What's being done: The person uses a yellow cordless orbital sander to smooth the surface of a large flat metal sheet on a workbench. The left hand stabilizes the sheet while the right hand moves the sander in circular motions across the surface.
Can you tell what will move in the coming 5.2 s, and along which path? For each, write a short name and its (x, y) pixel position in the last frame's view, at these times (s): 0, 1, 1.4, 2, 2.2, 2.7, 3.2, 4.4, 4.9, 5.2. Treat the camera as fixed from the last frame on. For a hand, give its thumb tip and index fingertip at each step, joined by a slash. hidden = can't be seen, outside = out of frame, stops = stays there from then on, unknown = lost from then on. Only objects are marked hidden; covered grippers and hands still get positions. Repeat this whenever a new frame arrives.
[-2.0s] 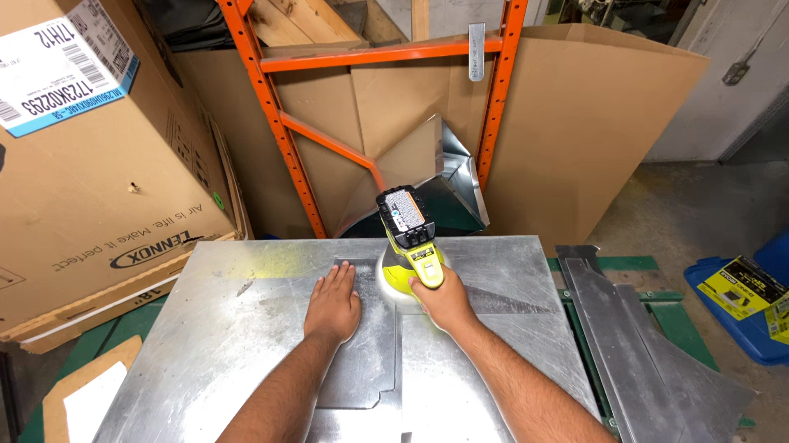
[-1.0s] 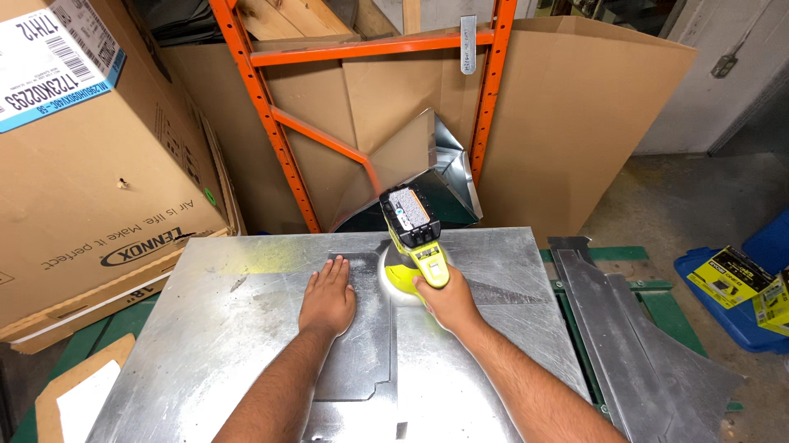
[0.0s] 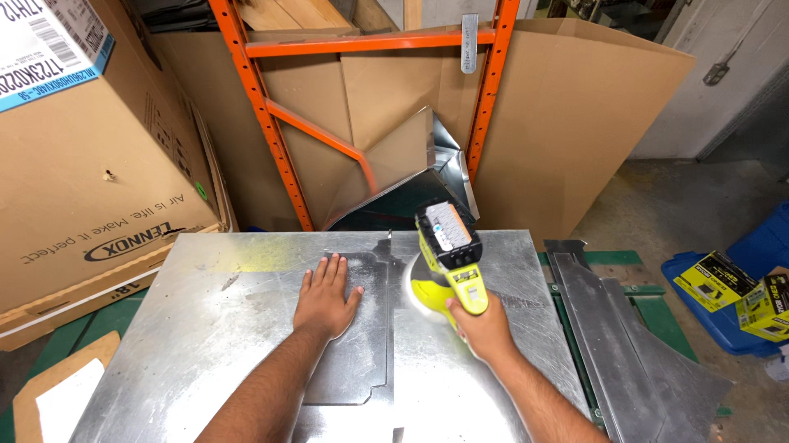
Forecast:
yellow cordless orbital sander: (449, 263) (412, 241) (447, 266) (441, 243) (425, 248) (446, 277) (462, 253) (473, 262) (448, 258) (452, 278)
right hand: (447, 304)/(455, 312) (409, 281)/(417, 286) (446, 306)/(454, 315) (437, 278)/(446, 283) (423, 289)/(432, 291) (447, 317)/(454, 320) (458, 292)/(466, 299) (469, 302)/(479, 309) (447, 294)/(452, 293) (454, 320)/(461, 322)

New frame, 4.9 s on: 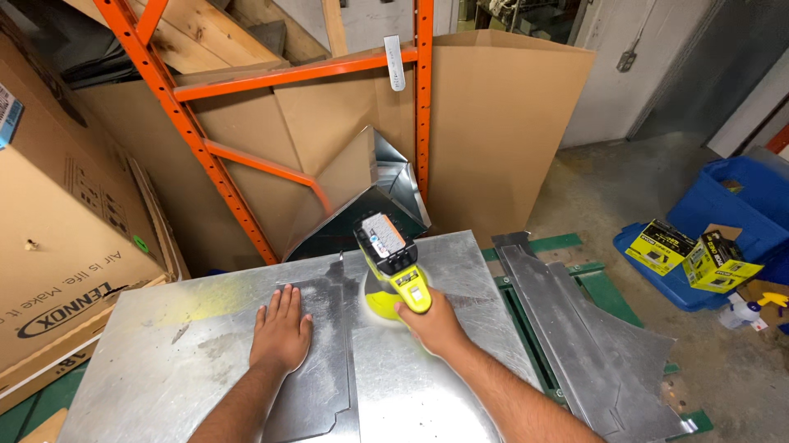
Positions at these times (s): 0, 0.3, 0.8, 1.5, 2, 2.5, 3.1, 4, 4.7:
yellow cordless orbital sander: (392, 271) (398, 289) (437, 281) (395, 286) (442, 296) (439, 264) (435, 289) (424, 275) (464, 277)
right hand: (396, 306)/(401, 304) (405, 330)/(412, 331) (441, 320)/(448, 330) (402, 327)/(409, 327) (447, 339)/(450, 342) (440, 302)/(449, 310) (438, 331)/(447, 337) (425, 318)/(437, 323) (460, 317)/(471, 325)

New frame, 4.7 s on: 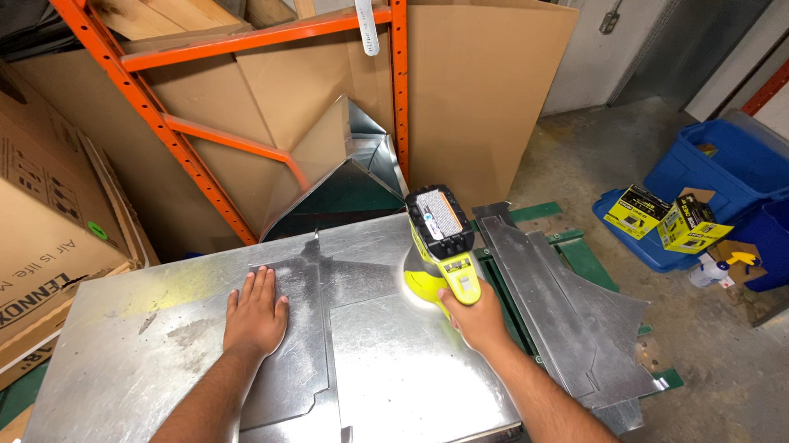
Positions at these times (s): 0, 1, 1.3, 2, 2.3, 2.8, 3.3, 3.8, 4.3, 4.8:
yellow cordless orbital sander: (443, 252) (311, 255) (274, 267) (238, 294) (242, 298) (241, 307) (268, 292) (264, 268) (260, 321) (270, 253)
right hand: (440, 293)/(450, 301) (314, 299)/(328, 297) (288, 315)/(293, 303) (337, 289)/(343, 257) (324, 282)/(325, 246) (336, 288)/(327, 261) (344, 271)/(342, 247) (337, 275)/(345, 244) (345, 270)/(347, 241) (347, 269)/(348, 245)

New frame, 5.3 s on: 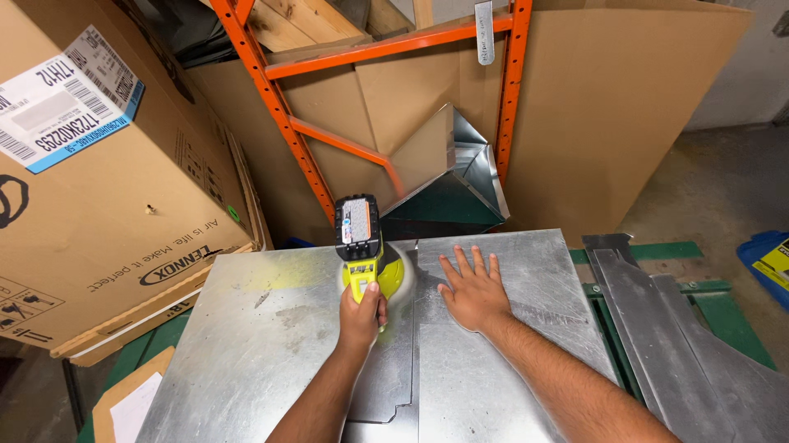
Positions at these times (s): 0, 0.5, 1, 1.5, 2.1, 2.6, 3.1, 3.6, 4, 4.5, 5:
yellow cordless orbital sander: (364, 256) (364, 300) (375, 252) (357, 283) (380, 262) (339, 284) (380, 290) (345, 275) (339, 313) (367, 290) (331, 291)
left hand: (373, 281)/(379, 299) (374, 335)/(379, 346) (387, 280)/(391, 293) (367, 314)/(372, 329) (389, 292)/(393, 303) (349, 315)/(355, 327) (390, 325)/(392, 341) (350, 305)/(359, 316) (347, 348)/(356, 359) (379, 324)/(380, 334) (340, 322)/(348, 333)

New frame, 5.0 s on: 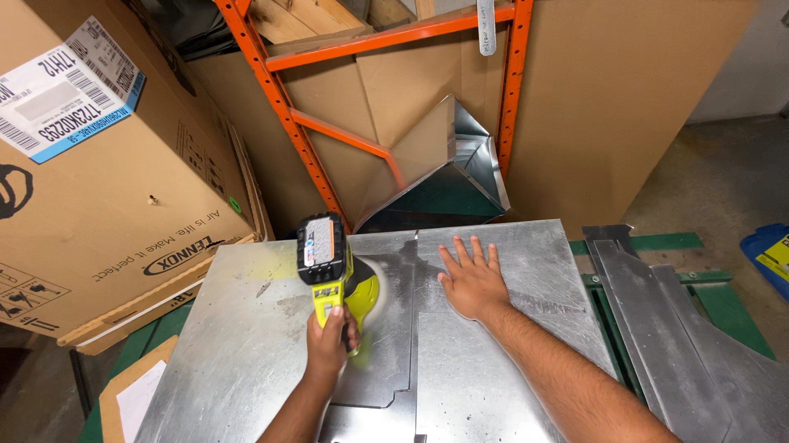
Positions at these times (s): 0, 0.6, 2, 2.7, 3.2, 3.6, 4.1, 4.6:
yellow cordless orbital sander: (332, 278) (366, 292) (364, 297) (359, 335) (353, 308) (353, 341) (365, 310) (349, 343)
left hand: (341, 308)/(349, 319) (378, 328)/(383, 340) (377, 331)/(381, 344) (379, 388)/(365, 400) (374, 352)/(370, 353) (376, 389)/(364, 401) (388, 350)/(380, 360) (373, 388)/(363, 398)

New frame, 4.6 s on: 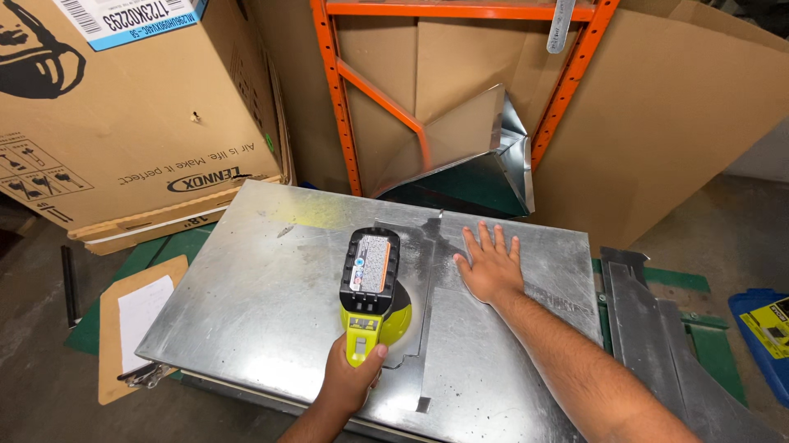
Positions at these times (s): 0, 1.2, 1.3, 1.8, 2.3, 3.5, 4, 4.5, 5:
yellow cordless orbital sander: (370, 302) (377, 311) (387, 307) (361, 289) (390, 312) (382, 296) (370, 329) (384, 296) (349, 326)
left hand: (385, 348)/(373, 354) (395, 360)/(383, 367) (404, 356)/(388, 366) (378, 335)/(369, 343) (406, 365)/(391, 377) (401, 345)/(391, 351) (387, 382)/(375, 392) (401, 344)/(391, 351) (366, 377)/(356, 389)

